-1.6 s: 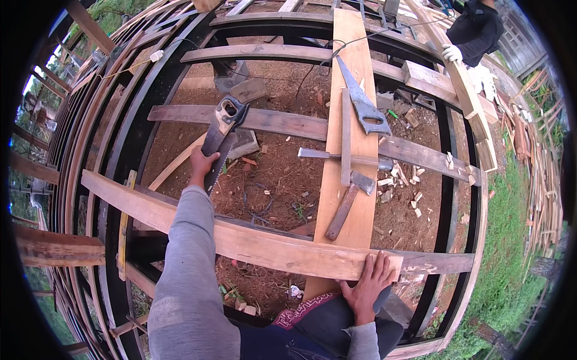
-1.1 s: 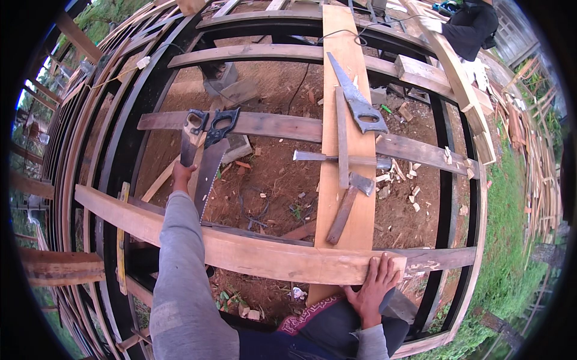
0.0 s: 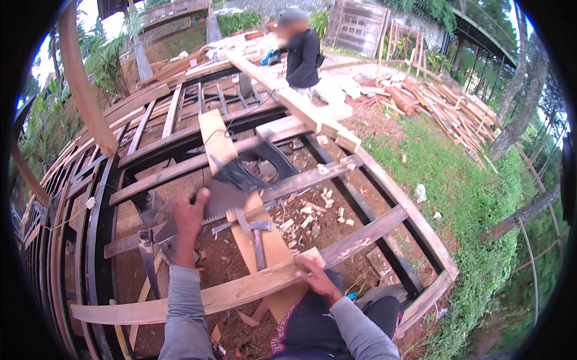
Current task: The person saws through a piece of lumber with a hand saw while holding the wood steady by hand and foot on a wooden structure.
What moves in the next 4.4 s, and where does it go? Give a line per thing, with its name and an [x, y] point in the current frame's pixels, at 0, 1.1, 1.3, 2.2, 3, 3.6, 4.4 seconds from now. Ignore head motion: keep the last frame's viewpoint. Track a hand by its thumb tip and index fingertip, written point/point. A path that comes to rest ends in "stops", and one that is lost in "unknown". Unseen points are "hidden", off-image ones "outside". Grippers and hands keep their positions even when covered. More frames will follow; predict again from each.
large hand saw with black handle: [215, 200] [346, 290] [343, 293] [346, 280] [353, 272] [353, 273] [393, 274]
thick pale lumber beam: [206, 300] [211, 302] [209, 298] [212, 297] [213, 289] [213, 289] [201, 285]
hatchet-like hammer with wooden handle: [259, 241] [259, 241] [259, 241] [259, 241] [259, 226] [250, 229] [252, 224]
left hand: [207, 191]/[197, 198] [264, 300]/[247, 273] [260, 297]/[244, 268] [258, 295]/[244, 270] [273, 236]/[253, 240] [248, 255]/[230, 249] [240, 281]/[223, 253]
right hand: [294, 280]/[299, 257] [383, 341]/[383, 319] [366, 342]/[372, 322] [367, 327]/[375, 306] [375, 324]/[384, 305] [376, 327]/[384, 309] [406, 331]/[413, 310]

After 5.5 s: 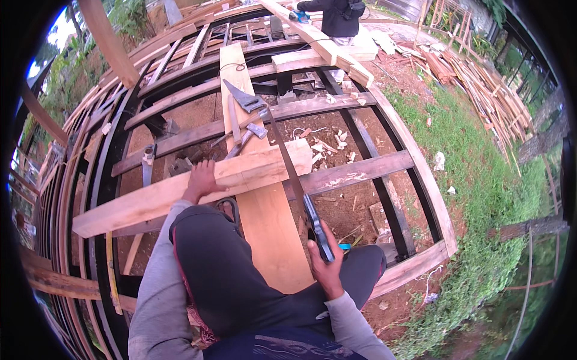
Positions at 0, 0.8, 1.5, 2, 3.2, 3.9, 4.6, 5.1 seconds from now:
large hand saw with black handle: [298, 187] [281, 167] [281, 168] [301, 202] [284, 169] [296, 217] [300, 220] [296, 213]
left hand: [227, 190]/[211, 165] [223, 188]/[209, 165] [226, 189]/[213, 162] [234, 186]/[216, 162] [237, 176]/[220, 162] [233, 178]/[218, 161] [235, 178]/[219, 160] [235, 172]/[219, 158]
right hand: [307, 243]/[321, 222] [289, 216]/[300, 197] [286, 217]/[299, 197] [309, 262]/[325, 240] [292, 213]/[304, 193] [311, 277]/[323, 255] stops

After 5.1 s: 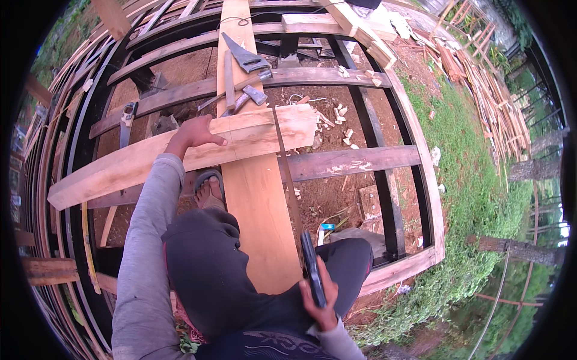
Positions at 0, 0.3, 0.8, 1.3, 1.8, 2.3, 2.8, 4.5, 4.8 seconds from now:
large hand saw with black handle: [294, 207] [280, 138] [285, 144] [290, 161] [289, 175] [291, 182] [297, 188] [284, 137] [292, 199]
right hand: [302, 279]/[318, 255] [282, 190]/[299, 165] [289, 197]/[305, 173] [301, 222]/[315, 196] [299, 237]/[312, 210] [305, 251]/[320, 224] [308, 256]/[322, 230] [286, 185]/[299, 160] [295, 253]/[311, 225]

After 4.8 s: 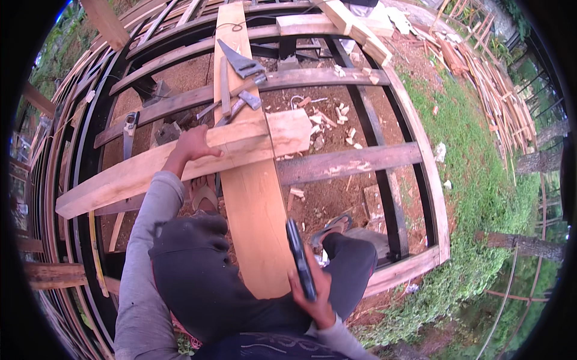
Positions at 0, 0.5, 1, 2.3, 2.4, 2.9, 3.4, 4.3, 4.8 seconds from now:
large hand saw with black handle: [284, 205] [287, 214] [279, 181] [288, 223] [287, 188] [278, 194] [278, 173] [285, 208] [287, 196]
thick pale lumber beam: [180, 158] [184, 168] [185, 165] [185, 166] [183, 168] [185, 168] [185, 167] [181, 167] [192, 164]
left hand: [220, 156]/[203, 138] [220, 168]/[203, 143] [263, 127]/[256, 129] stops
right hand: [288, 258]/[303, 230] [293, 279]/[309, 254] [284, 237]/[299, 212] [296, 276]/[310, 251] [295, 252]/[307, 227] [291, 253]/[305, 227] [291, 235]/[305, 208] [292, 267]/[308, 241] [289, 261]/[304, 236]

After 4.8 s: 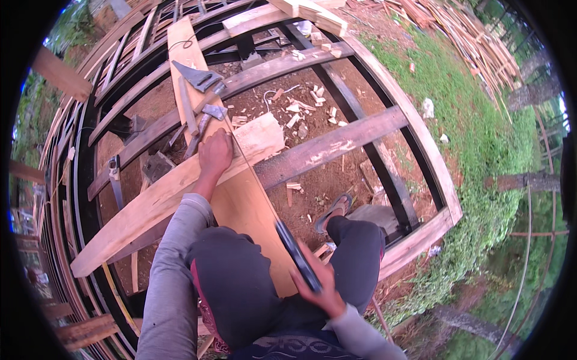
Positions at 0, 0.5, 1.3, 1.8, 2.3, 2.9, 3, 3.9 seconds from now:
large hand saw with black handle: [267, 200] [272, 213] [247, 174] [248, 171] [251, 173] [241, 142] [238, 157] [239, 152]
thick pale lumber beam: [173, 191] [177, 189] [164, 198] [164, 197] [165, 196] [168, 194] [167, 198] [181, 180]
left hand: [227, 134]/[222, 139] [226, 135]/[221, 140] [218, 179]/[195, 157] [218, 178]/[196, 156] [217, 179]/[195, 157] [216, 178]/[195, 157] [213, 179]/[192, 158] [211, 179]/[192, 155]
right hand: [286, 265]/[294, 236] [292, 276]/[301, 249] [271, 232]/[279, 204] [275, 232]/[283, 204] [277, 234]/[284, 207] [259, 200]/[268, 173] [262, 212]/[270, 186] [254, 216]/[261, 184]

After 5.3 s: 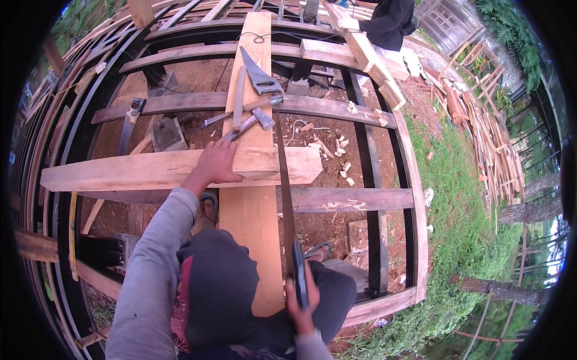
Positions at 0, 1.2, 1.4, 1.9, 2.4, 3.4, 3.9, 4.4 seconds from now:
large hand saw with black handle: [288, 220] [292, 164] [290, 244] [287, 249] [287, 155] [293, 149] [295, 150] [294, 144]
thick pale lumber beam: [180, 169] [203, 163] [205, 160] [204, 154] [183, 160] [191, 160] stops
left hand: [242, 181]/[233, 151] [238, 169]/[233, 140] [233, 166]/[228, 141] [234, 161]/[229, 138] [244, 170]/[233, 136] [244, 171]/[237, 134] stops
right hand: [289, 278]/[305, 259] [277, 221]/[298, 199] [282, 302]/[304, 280] [280, 305]/[300, 284] [281, 207]/[298, 187] [285, 196]/[303, 177] [283, 207]/[302, 187] [283, 199]/[302, 179]

